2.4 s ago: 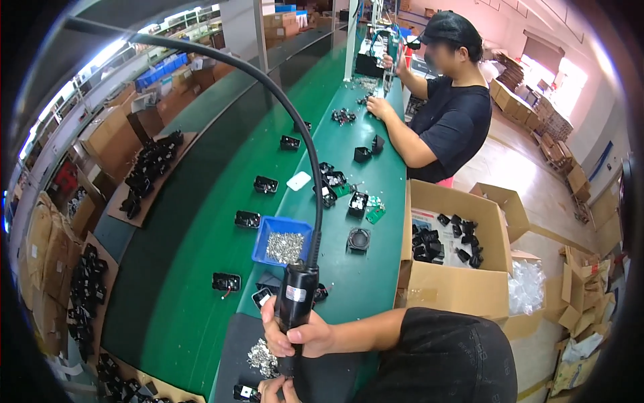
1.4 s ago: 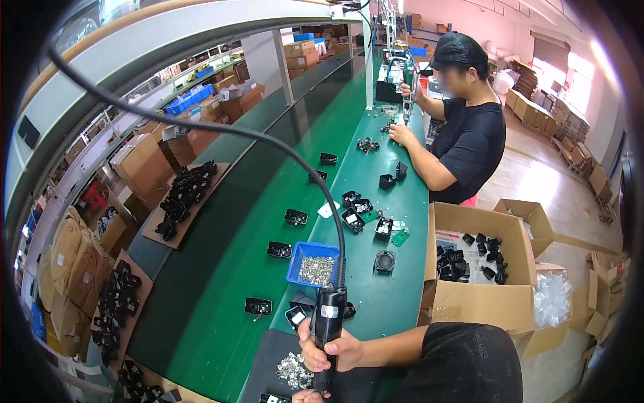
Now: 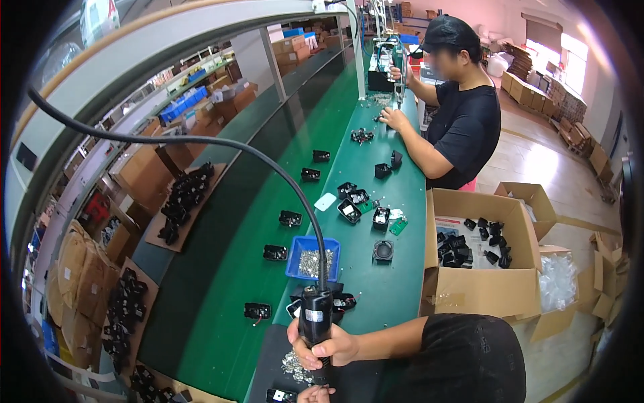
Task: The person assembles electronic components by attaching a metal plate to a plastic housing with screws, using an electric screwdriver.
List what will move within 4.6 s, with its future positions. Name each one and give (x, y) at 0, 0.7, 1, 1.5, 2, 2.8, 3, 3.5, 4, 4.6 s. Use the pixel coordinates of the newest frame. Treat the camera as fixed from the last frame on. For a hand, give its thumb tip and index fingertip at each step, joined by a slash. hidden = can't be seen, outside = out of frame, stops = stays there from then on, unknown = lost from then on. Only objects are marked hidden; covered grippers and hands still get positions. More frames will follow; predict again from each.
black electric screwdriver: (317, 328) (308, 325) (308, 323) (317, 327) (300, 346) (249, 373) (248, 373) (250, 381) (279, 359) (295, 355)
black plastic housing: (281, 396) (281, 396) (281, 396) (281, 396) (281, 396) (292, 398) (292, 396) (292, 397) outside outside
left hand: (318, 386)/(319, 386) (324, 395)/(317, 390) (332, 396)/(322, 387) (344, 392)/(334, 391) (338, 396)/(320, 389) (309, 398)/(273, 387) (310, 398)/(273, 387) (308, 399)/(274, 387) outside outside
right hand: (316, 353)/(290, 339) (307, 345)/(284, 335) (311, 341)/(286, 336) (322, 342)/(295, 335) (312, 343)/(290, 331) (256, 380)/(238, 357) (255, 380)/(236, 358) (261, 397)/(249, 379) (291, 371)/(269, 347) (303, 367)/(291, 345)

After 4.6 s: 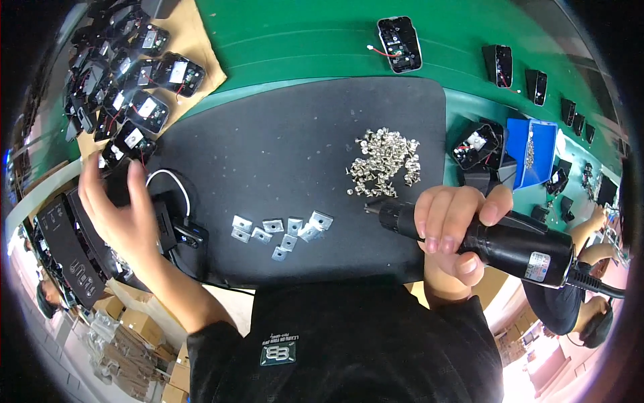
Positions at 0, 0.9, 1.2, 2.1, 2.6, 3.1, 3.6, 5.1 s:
black electric screwdriver: (478, 237) (497, 234) (502, 234) (519, 228) (543, 230) (547, 233) (545, 224) (512, 205)
black plastic housing: (399, 44) (399, 44) (378, 44) (284, 145) (309, 147) (315, 144) stops
small square metal plate: hidden (369, 64) (369, 45) (281, 135) (314, 146) stops
left hand: (143, 170)/(110, 154) (366, 71)/(354, 58) (369, 50)/(361, 39) (287, 130)/(282, 107) (319, 165)/(309, 115) (386, 225)/(386, 203) (387, 216)/(384, 204) (371, 222)/(371, 211)
right hand: (465, 275)/(491, 218) (489, 270)/(504, 220) (484, 263)/(499, 217) (501, 256)/(509, 201) (534, 250)/(541, 197) (539, 254)/(546, 191) (539, 242)/(545, 177) (509, 224)/(504, 162)

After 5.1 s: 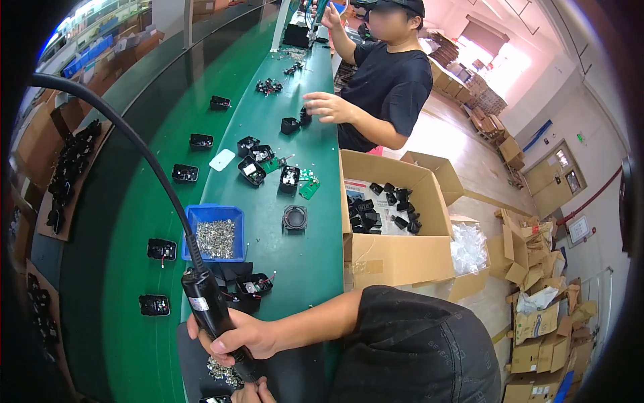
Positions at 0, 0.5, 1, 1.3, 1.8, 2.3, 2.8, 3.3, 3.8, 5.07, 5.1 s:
black electric screwdriver: (217, 322) (214, 330) (212, 337) (225, 335) (193, 398) outside outside (227, 325) (224, 342) (250, 325) (248, 323)
black plastic housing: (215, 400) (215, 400) (215, 400) (215, 400) (223, 400) (227, 396) (226, 393) outside outside hidden hidden
small square metal plate: outside outside outside outside (221, 394) (219, 394) (216, 397) hidden hidden hidden hidden
left hand: (262, 385)/(258, 381) (262, 381)/(254, 384) (262, 388)/(253, 386) outside (248, 394)/(202, 400) (242, 395)/(205, 397) (237, 396)/(200, 398) unknown
right hand: (215, 349)/(192, 333) (211, 359)/(192, 342) (208, 361)/(188, 346) (233, 341)/(198, 313) outside/(168, 375) outside/(168, 392) outside (230, 325)/(199, 296) (233, 345)/(203, 320) (281, 345)/(244, 329) (280, 343)/(244, 329)

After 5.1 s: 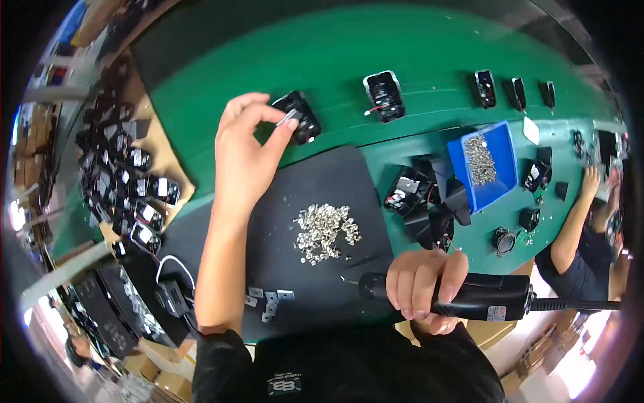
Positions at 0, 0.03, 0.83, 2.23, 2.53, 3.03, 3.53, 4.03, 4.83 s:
black electric screwdriver: (448, 293) (449, 290) (486, 293) (413, 310) (404, 305) (409, 319) (410, 313) (405, 303) (408, 300)
black plastic housing: (298, 117) (298, 117) (246, 232) (269, 241) stops
small square metal plate: (287, 118) (289, 114) (242, 226) (265, 239) stops
left hand: (283, 125)/(271, 121) (282, 123)/(271, 119) (228, 224)/(220, 209) (304, 312)/(293, 294) (306, 308)/(298, 299) (292, 300)/(289, 297) (283, 298)/(285, 295) (281, 305)/(285, 296) (274, 284)/(296, 294)
right hand: (432, 334)/(447, 295) (435, 334)/(446, 295) (462, 344)/(458, 307) (401, 342)/(390, 287) (394, 333)/(383, 281) (387, 350)/(377, 294) (379, 351)/(363, 290) (368, 347)/(349, 284) (368, 347)/(356, 275)

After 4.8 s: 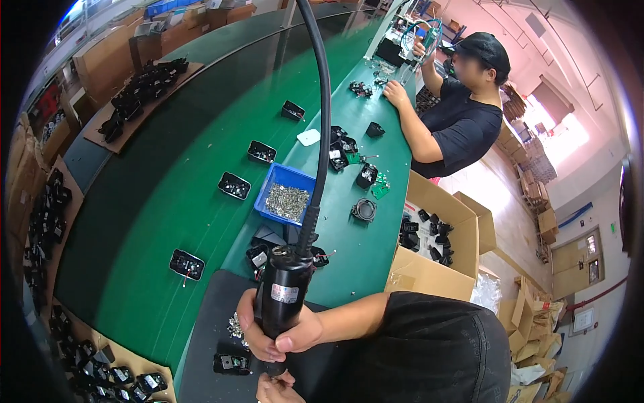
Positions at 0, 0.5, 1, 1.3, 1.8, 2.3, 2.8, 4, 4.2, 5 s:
black electric screwdriver: (279, 308) (279, 295) (259, 327) (231, 347) (218, 349) (228, 339) (193, 314) (262, 337) (277, 312) (318, 238)
black plastic housing: (232, 362) (232, 362) (232, 362) (232, 362) (237, 360) (235, 363) (223, 355) (268, 254) stops
small square metal plate: (227, 362) (227, 362) (227, 362) (227, 362) (230, 357) hidden hidden (265, 250) (265, 256) (265, 256)
left hand: (258, 381)/(284, 377) (279, 372)/(277, 367) (272, 374)/(242, 367) (264, 373)/(207, 358) (257, 364)/(214, 350) (254, 362)/(213, 350) (236, 354)/(204, 348) (281, 276)/(254, 232) (279, 277)/(247, 239) (286, 380)/(259, 373)
right hand: (285, 348)/(243, 321) (283, 333)/(242, 308) (273, 337)/(248, 295) (236, 360)/(217, 317) (227, 361)/(201, 323) (224, 368)/(213, 340) (190, 347)/(167, 310) (284, 360)/(252, 333) (291, 338)/(251, 295) (315, 241)/(297, 207)

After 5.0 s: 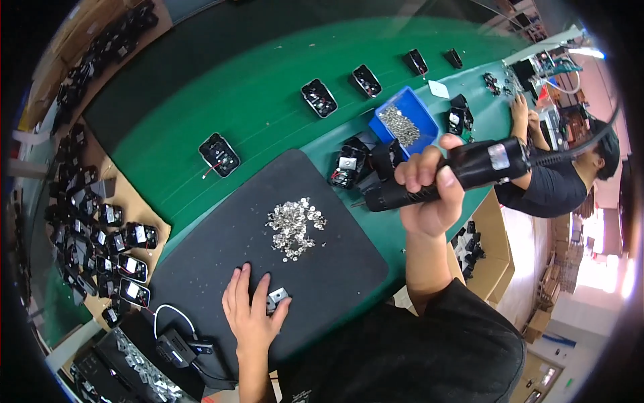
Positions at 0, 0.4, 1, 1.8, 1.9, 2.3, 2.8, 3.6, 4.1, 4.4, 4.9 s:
black electric screwdriver: (448, 175) (413, 178) (408, 152) (440, 172) (430, 195) (423, 203) (422, 204) (397, 186) (413, 198) (419, 211) (410, 220)
black plastic housing: (219, 154) (219, 154) (219, 154) (219, 154) (219, 154) (219, 154) (194, 179) (233, 259) stops
small square metal plate: (278, 296) (273, 281) (270, 275) (259, 259) (249, 244) (195, 171) (194, 176) (234, 259) stops
left hand: (285, 299)/(265, 277) (280, 287)/(264, 281) (266, 284)/(262, 277) (252, 268)/(248, 263) (245, 255)/(239, 248) (195, 181)/(187, 177) (191, 182)/(182, 170) (234, 279)/(213, 255) (296, 263)/(286, 246) (318, 253)/(310, 237) (311, 261)/(303, 247)
right hand: (447, 176)/(443, 135) (408, 180)/(407, 142) (378, 162)/(382, 127) (426, 197)/(411, 156) (448, 210)/(430, 171) (447, 215)/(430, 183) (443, 221)/(425, 191) (424, 187)/(418, 152) (456, 203)/(442, 162) (469, 218)/(456, 174) (462, 230)/(450, 182)

